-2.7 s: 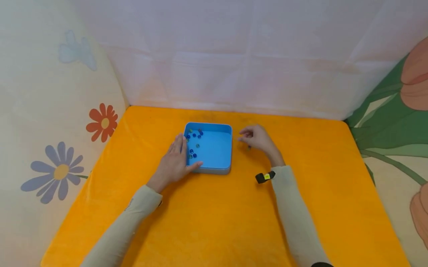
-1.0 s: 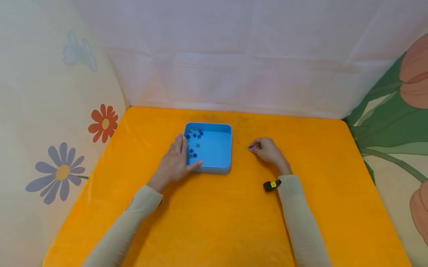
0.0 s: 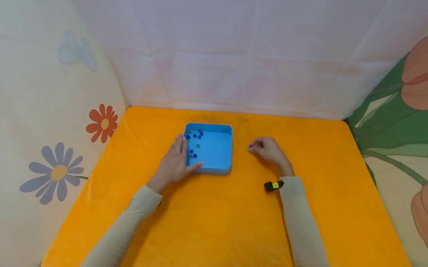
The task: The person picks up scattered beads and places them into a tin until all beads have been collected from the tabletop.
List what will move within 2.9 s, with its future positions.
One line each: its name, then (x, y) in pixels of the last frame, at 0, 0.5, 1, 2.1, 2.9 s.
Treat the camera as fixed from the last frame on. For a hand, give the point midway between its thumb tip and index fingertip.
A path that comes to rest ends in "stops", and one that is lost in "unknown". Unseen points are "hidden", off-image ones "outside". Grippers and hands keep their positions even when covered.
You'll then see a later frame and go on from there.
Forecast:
dark blue glass bead: (251, 146) (247, 142) (240, 137) (215, 132) hidden
right hand: (242, 148) (239, 145) (232, 139) (207, 134) unknown

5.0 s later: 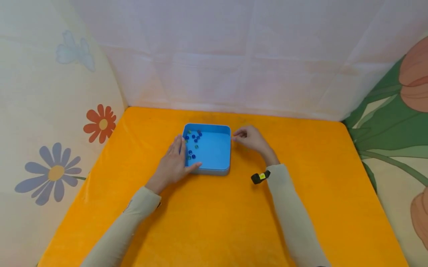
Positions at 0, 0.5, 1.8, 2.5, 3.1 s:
right hand: (226, 137) (237, 149) (239, 152) (234, 148) unknown

